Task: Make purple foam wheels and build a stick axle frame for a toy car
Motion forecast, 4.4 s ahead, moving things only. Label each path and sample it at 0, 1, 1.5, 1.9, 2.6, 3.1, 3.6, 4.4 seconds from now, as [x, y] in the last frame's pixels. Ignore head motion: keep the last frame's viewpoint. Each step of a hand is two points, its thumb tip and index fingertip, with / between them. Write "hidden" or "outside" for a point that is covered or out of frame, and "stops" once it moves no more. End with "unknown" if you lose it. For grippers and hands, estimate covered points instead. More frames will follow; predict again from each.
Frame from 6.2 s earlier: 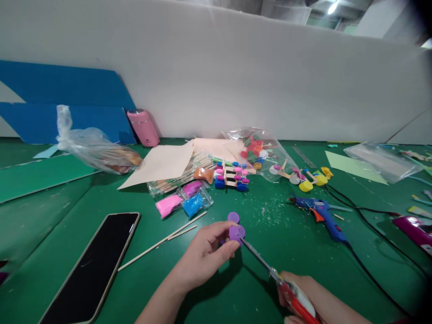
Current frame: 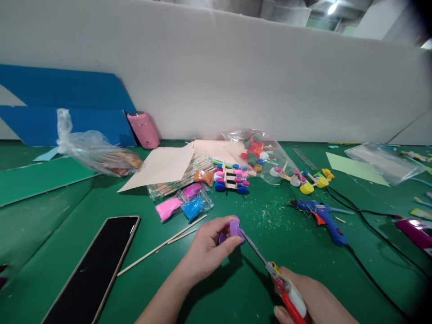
scissors with red and yellow handles: hidden [275, 277] [275, 278] [275, 278] [279, 281] stops

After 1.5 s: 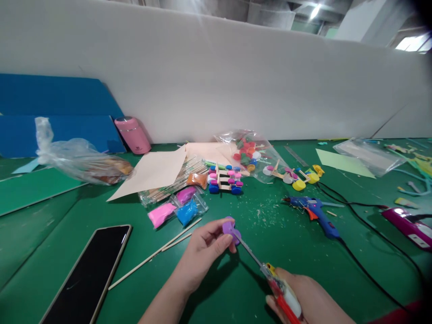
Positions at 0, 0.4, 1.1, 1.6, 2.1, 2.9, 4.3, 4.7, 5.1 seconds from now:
purple round wheel piece: [228, 229] [228, 229] [228, 230] [230, 236] [229, 238] [231, 232] [230, 231] [232, 236] [232, 243]
scissors with red and yellow handles: [271, 277] [271, 277] [275, 280] [274, 283] [274, 286] [274, 283] hidden hidden [283, 287]
left hand: [234, 236]/[237, 223] [236, 236]/[238, 225] [235, 239]/[237, 231] [234, 240]/[241, 230] [230, 241]/[241, 230] [237, 238]/[240, 236] [234, 238]/[236, 223] [233, 239]/[240, 225] [231, 240]/[240, 236]
right hand: [271, 299]/[278, 304] [276, 315]/[277, 303] [273, 315]/[273, 303] unknown

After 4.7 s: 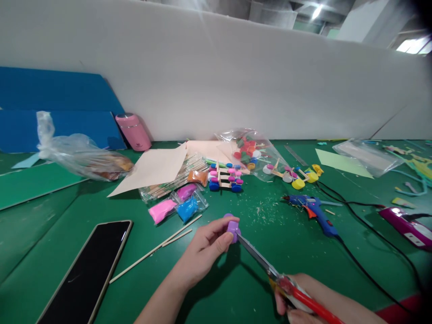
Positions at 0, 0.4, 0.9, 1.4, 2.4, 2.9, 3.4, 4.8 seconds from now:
purple round wheel piece: [232, 231] [232, 238] [233, 246] [232, 247] [231, 227] [229, 223] [229, 222] [232, 226]
scissors with red and yellow handles: hidden [281, 281] [284, 290] [281, 292] hidden hidden hidden [277, 281]
left hand: [233, 234]/[240, 221] [231, 235]/[240, 232] [233, 245]/[243, 244] [232, 242]/[243, 248] [235, 236]/[237, 222] [233, 231]/[233, 216] [234, 231]/[231, 213] [227, 235]/[236, 216]

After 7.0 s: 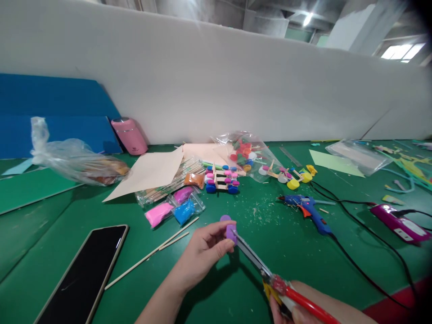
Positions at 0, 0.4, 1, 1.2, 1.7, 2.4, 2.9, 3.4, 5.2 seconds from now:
purple round wheel piece: [231, 234] [230, 232] [229, 228] [227, 226] [227, 225] [229, 225] [228, 224] [227, 224] [224, 224]
scissors with red and yellow handles: hidden [270, 279] [268, 276] [269, 272] [266, 272] [270, 271] [271, 269] [269, 268] hidden
left hand: [236, 242]/[239, 224] [234, 241]/[236, 224] [233, 239]/[231, 220] [231, 237]/[228, 218] [232, 236]/[227, 218] [233, 235]/[229, 220] [232, 234]/[228, 217] [230, 234]/[227, 218] [230, 231]/[231, 223]

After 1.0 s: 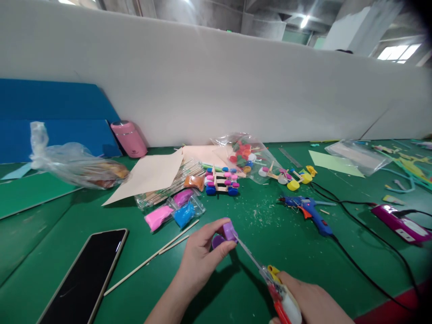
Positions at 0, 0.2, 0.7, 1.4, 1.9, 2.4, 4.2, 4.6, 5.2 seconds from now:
purple round wheel piece: [229, 231] [227, 229] [228, 228] [229, 228] [229, 227] [228, 226] [224, 227] stops
scissors with red and yellow handles: [270, 280] [271, 275] [268, 276] [272, 274] [272, 273] [270, 272] hidden hidden [264, 270]
left hand: [233, 242]/[231, 223] [232, 240]/[228, 221] [232, 239]/[228, 221] [233, 238]/[229, 222] [232, 237]/[229, 220] [230, 237]/[228, 220] [230, 234]/[232, 226] stops
right hand: [272, 320]/[275, 303] [274, 312]/[274, 293] [266, 317]/[269, 302] [275, 312]/[278, 295] [274, 293]/[275, 288] [271, 301]/[277, 297] unknown

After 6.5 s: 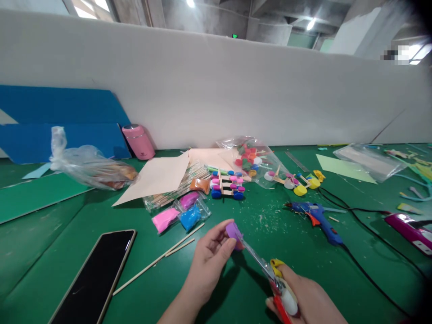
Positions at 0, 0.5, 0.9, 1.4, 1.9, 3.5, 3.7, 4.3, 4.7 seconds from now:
scissors with red and yellow handles: [273, 278] [275, 280] [273, 281] [273, 284] [274, 283] [266, 283] [265, 282] [268, 281] hidden
left hand: [236, 239]/[236, 222] [239, 244]/[239, 228] [236, 243]/[236, 226] [234, 244]/[234, 225] [235, 246]/[235, 225] [232, 240]/[227, 221] [229, 242]/[224, 220] [231, 243]/[227, 222] [231, 242]/[228, 221]
right hand: [273, 300]/[276, 295] [273, 304]/[278, 299] [271, 304]/[276, 298] [270, 311]/[266, 289] [263, 310]/[268, 306] [264, 321]/[263, 300] [260, 318]/[262, 298] [264, 313]/[267, 295] unknown

